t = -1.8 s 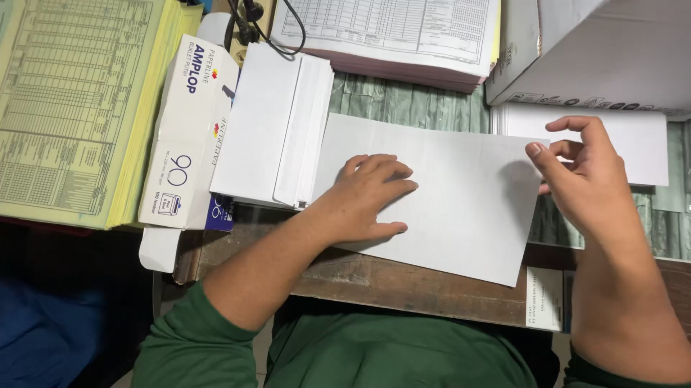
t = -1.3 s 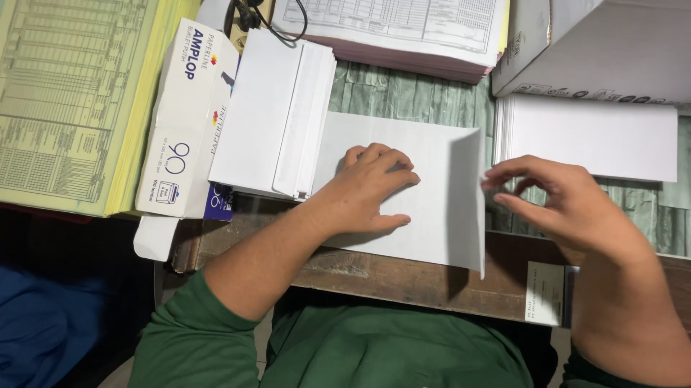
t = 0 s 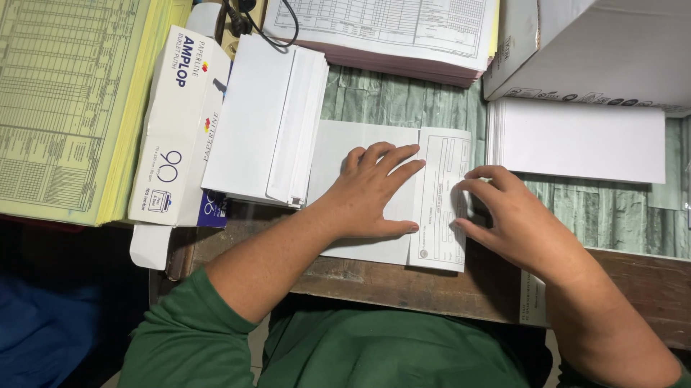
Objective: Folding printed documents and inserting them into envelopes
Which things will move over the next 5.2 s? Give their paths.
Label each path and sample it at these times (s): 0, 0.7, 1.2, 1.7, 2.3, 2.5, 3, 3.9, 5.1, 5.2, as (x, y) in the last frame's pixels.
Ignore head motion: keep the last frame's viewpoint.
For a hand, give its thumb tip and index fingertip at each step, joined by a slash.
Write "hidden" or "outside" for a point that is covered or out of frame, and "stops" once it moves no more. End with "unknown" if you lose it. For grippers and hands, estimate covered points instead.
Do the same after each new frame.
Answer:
white printed form: (408, 196) (403, 191) (483, 158) (442, 156) (426, 179) (417, 184) (398, 191) (394, 198) stops
left hand: (414, 229)/(422, 162) (410, 222)/(418, 140) (373, 201)/(332, 122) (411, 221)/(421, 157) (402, 229)/(410, 180) (402, 219)/(403, 183) (393, 212)/(407, 151) (390, 269)/(400, 147) stops
right hand: (457, 226)/(457, 191) (456, 195)/(473, 161) (575, 188)/(577, 170) (487, 196)/(482, 189) (467, 184)/(476, 154) (445, 192)/(450, 164) (415, 227)/(407, 191) (435, 263)/(429, 162) (437, 205)/(448, 147) (445, 198)/(462, 138)

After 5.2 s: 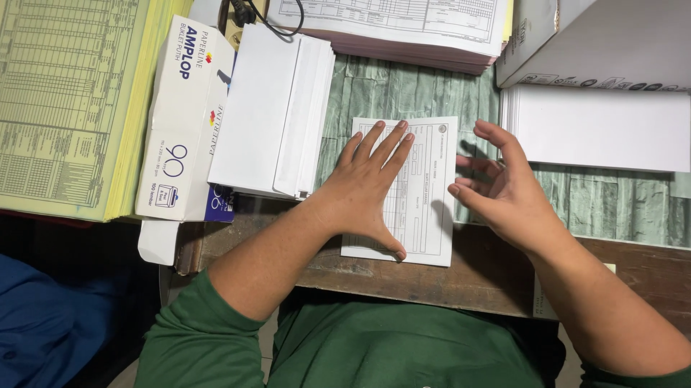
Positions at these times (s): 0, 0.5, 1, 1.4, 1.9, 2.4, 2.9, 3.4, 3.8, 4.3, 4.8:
white printed form: (404, 190) (480, 101) (403, 168) (426, 168) (435, 171) (431, 182) (429, 189) (433, 179) (437, 153) (444, 138) (440, 198)
white envelope: (602, 128) (602, 128) (602, 128) (602, 128) (602, 128) (602, 128) (602, 128) (602, 128) (602, 128) (609, 125) (509, 156)
left hand: (403, 261)/(411, 135) (429, 193)/(396, 98) (385, 145)/(356, 105) (402, 150)/(412, 146) (420, 184)/(421, 145) (417, 196)/(413, 157) (415, 255)/(427, 139) (414, 256)/(433, 144) (423, 225)/(431, 139) (424, 193)/(439, 154) (413, 228)/(401, 113)
right hand: (457, 190)/(474, 127) (500, 156)/(516, 145) (466, 188)/(438, 182) (469, 194)/(442, 183) (472, 186)/(462, 184) (431, 197)/(428, 161) (431, 222)/(426, 167) (436, 200)/(427, 162) (562, 166)/(551, 134) (571, 164)/(564, 154) (567, 122)/(631, 80)

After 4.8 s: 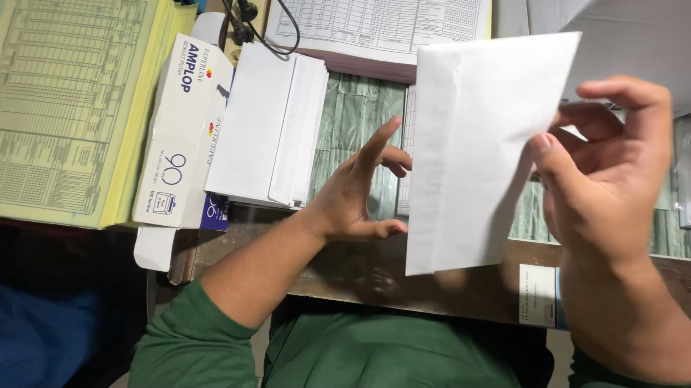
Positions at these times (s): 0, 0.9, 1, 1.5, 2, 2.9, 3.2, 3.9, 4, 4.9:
white printed form: (407, 145) (407, 145) (407, 145) (407, 145) (407, 145) (407, 145) (407, 145) (441, 179) (447, 189) (428, 193)
white envelope: (480, 151) (444, 166) (439, 184) (431, 137) (383, 135) (387, 136) (382, 134) (355, 126) (355, 125) (339, 113)
left hand: (403, 232)/(391, 125) (378, 164)/(403, 162) (378, 175)/(404, 162) (304, 122)/(377, 120) (357, 144)/(321, 91) (396, 174)/(327, 89) (379, 166)/(316, 87) (372, 150)/(297, 83) (372, 149)/(297, 82) (359, 148)/(272, 84)
right hand: (540, 134)/(592, 97) (528, 96)/(506, 49) (511, 124)/(487, 87) (504, 103)/(502, 79) (426, 172)/(422, 163) (410, 162)/(417, 148) (416, 156)/(428, 128) (456, 163)/(418, 151) (464, 164)/(425, 150) (454, 222)/(424, 170)

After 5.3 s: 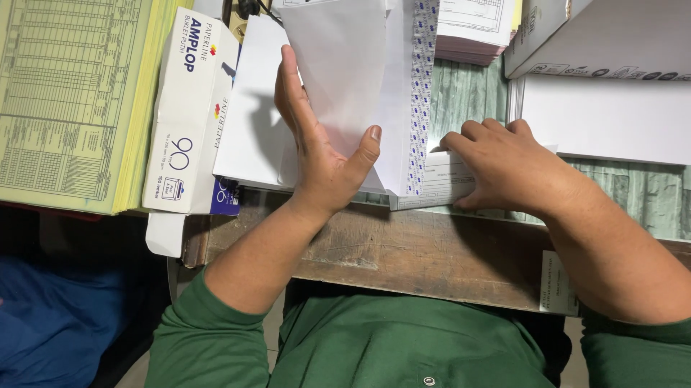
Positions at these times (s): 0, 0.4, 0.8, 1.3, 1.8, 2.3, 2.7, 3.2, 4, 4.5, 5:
white printed form: (448, 176) (525, 108) (490, 90) (463, 99) (462, 107) (460, 122) (461, 125) (462, 125) (462, 125) (462, 113) (448, 109)
white envelope: (362, 92) (361, 98) (367, 96) (366, 94) (372, 102) (378, 106) (380, 108) (383, 109) (384, 111) (401, 114) (408, 118)
left hand: (378, 128)/(285, 57) (379, 130)/(286, 57) (389, 131)/(297, 58) (397, 139)/(304, 61) (396, 152)/(305, 67) (385, 158)/(306, 69) (388, 159)/(311, 70) (385, 157)/(304, 69) (398, 166)/(312, 76) (388, 128)/(316, 62) (377, 123)/(345, 66)
right hand: (461, 208)/(445, 149) (541, 137)/(519, 98) (488, 109)/(508, 44) (446, 129)/(468, 70) (451, 128)/(459, 87) (461, 113)/(462, 130) (461, 102)/(454, 104) (469, 97)/(475, 120) (460, 109)/(476, 109) (450, 135)/(444, 90) (446, 135)/(451, 129)

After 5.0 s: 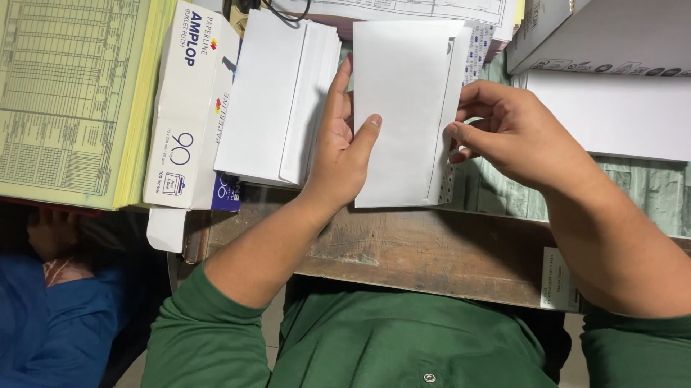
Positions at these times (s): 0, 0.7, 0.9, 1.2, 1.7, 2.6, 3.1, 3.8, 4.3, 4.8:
white envelope: (410, 113) (411, 123) (403, 120) (401, 125) (406, 97) (258, 95) (271, 97) stops
white printed form: (399, 9) (399, 9) (399, 9) (399, 9) (399, 9) (399, 9) (399, 9) outside outside (407, 88)
left hand: (379, 118)/(347, 60) (395, 129)/(361, 73) (388, 121)/(357, 73) (383, 122)/(364, 84) (402, 153)/(428, 165) (419, 226)/(414, 223) (412, 220)/(424, 219) (413, 216)/(423, 214) (428, 199)/(440, 176) (370, 118)/(374, 147)
right hand: (448, 129)/(453, 124) (466, 91)/(471, 62) (474, 81)/(468, 93) (455, 138)/(416, 121) (422, 94)/(423, 76) (306, 105)/(267, 84) (475, 36)/outside (485, 12)/(480, 9) outside (479, 205)/(479, 173)

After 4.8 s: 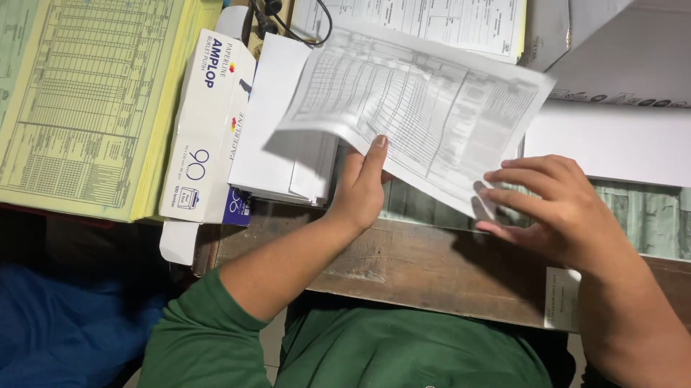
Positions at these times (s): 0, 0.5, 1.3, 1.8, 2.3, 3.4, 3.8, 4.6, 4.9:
white printed form: (416, 113) (549, 173) (493, 187) (452, 178) (446, 190) (419, 182) stops
left hand: (381, 140)/(384, 167) (438, 277)/(474, 218) (445, 254)/(480, 236) (432, 231)/(443, 189) (440, 240)/(454, 186) (436, 223)/(447, 164) (435, 222)/(444, 164) stops
right hand: (484, 225)/(484, 194) (561, 251)/(504, 165) (651, 125)/(583, 113) (550, 163)/(580, 121) (531, 181)/(589, 122) (461, 217)/(450, 185) (463, 218)/(454, 181) (472, 202)/(485, 154) (473, 190)/(485, 152)

